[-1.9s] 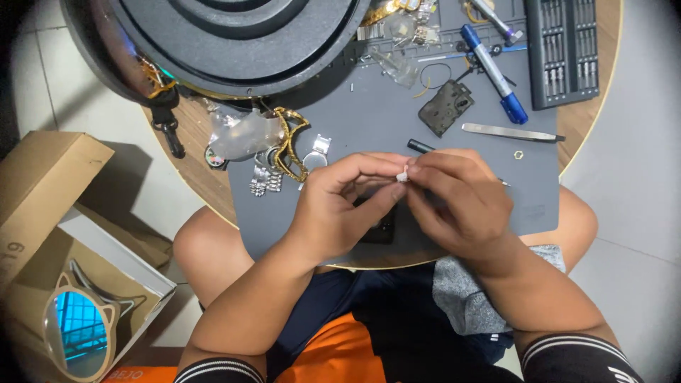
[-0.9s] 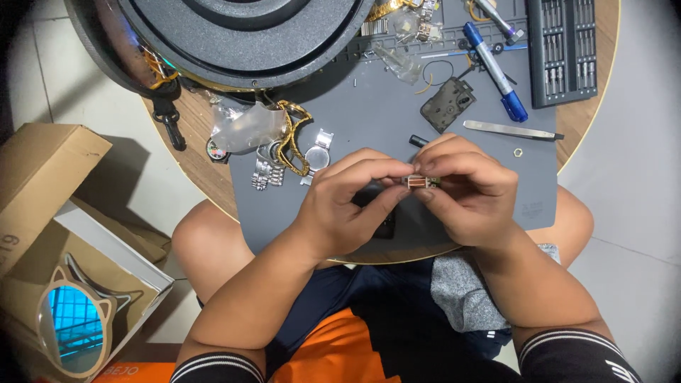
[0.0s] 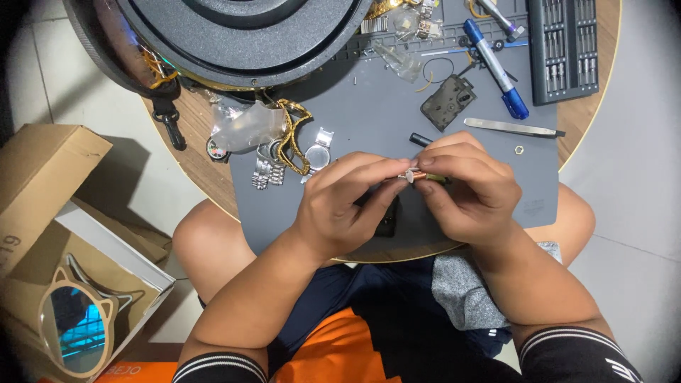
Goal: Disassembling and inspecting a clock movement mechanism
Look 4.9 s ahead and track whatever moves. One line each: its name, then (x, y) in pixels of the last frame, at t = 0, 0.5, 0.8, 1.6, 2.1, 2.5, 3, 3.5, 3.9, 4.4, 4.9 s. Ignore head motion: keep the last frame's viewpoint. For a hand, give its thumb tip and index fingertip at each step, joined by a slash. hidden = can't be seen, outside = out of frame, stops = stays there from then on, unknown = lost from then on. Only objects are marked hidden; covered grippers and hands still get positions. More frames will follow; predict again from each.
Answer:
copper coil with small circuit board: (415, 174) (414, 177) (414, 177) (410, 179) (407, 177) (411, 178) (424, 191) (403, 181) (415, 174) (414, 169) (406, 170)
left hand: (401, 176)/(406, 163) (405, 179)/(410, 168) (404, 181)/(410, 172) (399, 186)/(404, 182) (396, 182)/(399, 178) (399, 185)/(402, 180) (402, 193)/(401, 182) (391, 172)/(395, 167) (394, 172)/(397, 173) (401, 180)/(400, 162) (400, 177)/(406, 158)
right hand: (413, 180)/(418, 167) (414, 175)/(415, 167) (413, 175)/(416, 168) (410, 178)/(413, 173) (410, 172)/(409, 156) (414, 174)/(405, 165) (424, 184)/(415, 182) (411, 174)/(407, 174) (400, 183)/(416, 157) (407, 175)/(416, 151) (405, 173)/(416, 164)

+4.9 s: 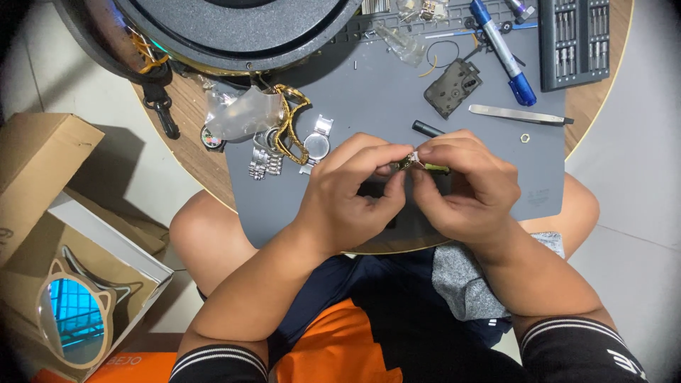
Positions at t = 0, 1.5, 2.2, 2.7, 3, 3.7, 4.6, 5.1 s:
copper coil with small circuit board: (411, 161) (410, 159) (409, 173) (410, 155) (427, 114) (396, 130) stops
U-shaped metal stator plate: (397, 164) hidden hidden (387, 167) (383, 153) (409, 172) (409, 199) (404, 208)
left hand: (404, 168)/(411, 148) (406, 171)/(407, 159) (406, 186)/(406, 175) (394, 173)/(399, 161) (389, 157)/(392, 145) (403, 178)/(402, 165) (399, 210)/(404, 209) (395, 219)/(404, 217)
right hand: (409, 164)/(421, 155) (417, 157)/(413, 152) (420, 168)/(412, 173) (425, 151)/(423, 144) (428, 131)/(434, 115) (417, 177)/(422, 169) (423, 203)/(415, 200) (420, 205)/(411, 208)

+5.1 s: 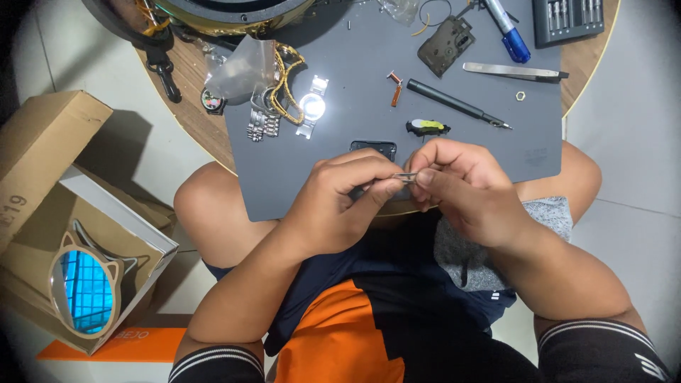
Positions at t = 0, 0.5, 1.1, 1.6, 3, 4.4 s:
U-shaped metal stator plate: (405, 177) (402, 171) (427, 154) (432, 158) (419, 168) (410, 165)
black clock movement case with white gears: (372, 161) (372, 161) (372, 161) (380, 167) (386, 167) (385, 162)
left hand: (395, 187)/(405, 185) (391, 183)/(392, 180) (371, 214)/(375, 132) (380, 202)/(383, 136) (385, 207)/(390, 137) (390, 202)/(394, 175)
right hand: (422, 175)/(413, 177) (423, 172)/(403, 149) (432, 162)/(422, 152) (443, 155)/(442, 145) (441, 167)/(427, 151) (434, 163)/(421, 151)

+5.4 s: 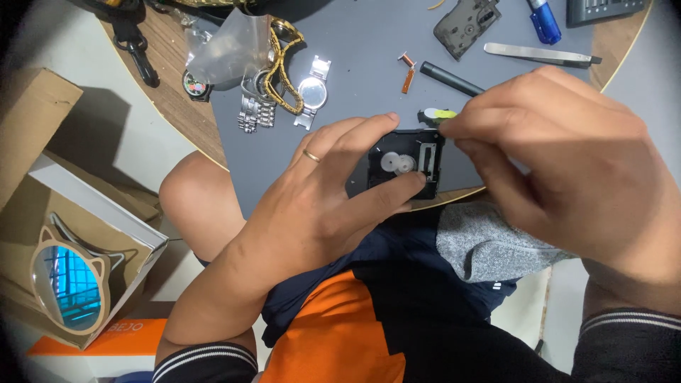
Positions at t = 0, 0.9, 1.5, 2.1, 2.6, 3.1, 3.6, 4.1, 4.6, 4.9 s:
U-shaped metal stator plate: (427, 161) (429, 162) (426, 163) (422, 166) (419, 162) (421, 166) (422, 170) (422, 169) (483, 154) (479, 160)
left hand: (400, 200)/(419, 176) (399, 202)/(424, 179) (393, 202)/(420, 182) (398, 201)/(416, 184) (397, 190)/(414, 176) (400, 199)/(403, 164) (402, 204)/(405, 164) (401, 203)/(410, 161) (399, 200)/(397, 159) (400, 198)/(397, 157)
right hand: (473, 149)/(453, 143) (447, 171)/(444, 151) (488, 164)/(465, 136) (472, 168)/(441, 145) (436, 172)/(431, 148) (436, 163)/(434, 166) (439, 159)/(441, 167) (435, 159)/(439, 166) (497, 147)/(510, 144) (477, 164)/(484, 161)

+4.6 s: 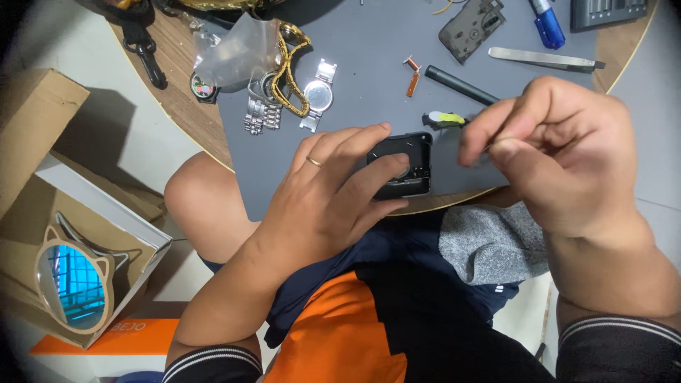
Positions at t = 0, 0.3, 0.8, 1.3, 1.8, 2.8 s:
U-shaped metal stator plate: (486, 155) (482, 162) (474, 172) (447, 161) (427, 167) (418, 167)
right hand: (500, 148)/(513, 145) (480, 165)/(487, 162) (469, 154)/(480, 123) (453, 162)/(448, 160) (448, 166)/(437, 161) (449, 164)/(422, 150)

